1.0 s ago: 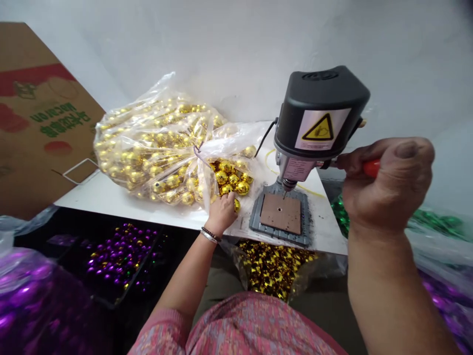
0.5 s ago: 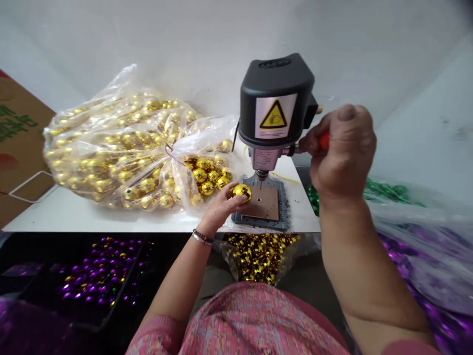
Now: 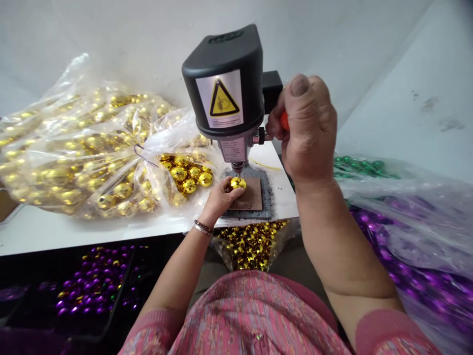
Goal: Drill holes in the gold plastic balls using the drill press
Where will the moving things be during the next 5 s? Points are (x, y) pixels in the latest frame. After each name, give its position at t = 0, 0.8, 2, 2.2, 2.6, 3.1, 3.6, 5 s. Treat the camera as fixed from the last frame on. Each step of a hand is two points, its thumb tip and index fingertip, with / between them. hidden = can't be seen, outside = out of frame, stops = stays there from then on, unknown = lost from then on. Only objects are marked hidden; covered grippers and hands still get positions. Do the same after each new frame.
gold plastic ball: (237, 184) (243, 187) (244, 188) (242, 190) (241, 236) hidden hidden hidden
gold plastic ball: hidden hidden hidden hidden hidden (194, 175) (219, 188) (244, 188)
drill press lever with red handle: (285, 120) (276, 173) (277, 180) (283, 122) (286, 120) (285, 128) stops
left hand: (243, 188)/(238, 179) (248, 195)/(242, 178) (249, 196)/(241, 178) (247, 199)/(241, 182) (241, 245)/(243, 220) (207, 183)/(208, 176) (217, 189)/(219, 179) (248, 197)/(241, 176)
right hand: (298, 70)/(283, 114) (274, 151)/(271, 164) (289, 160)/(276, 177) (311, 78)/(280, 122) (305, 63)/(283, 113) (305, 81)/(286, 121) (300, 76)/(285, 116) (286, 92)/(284, 120)

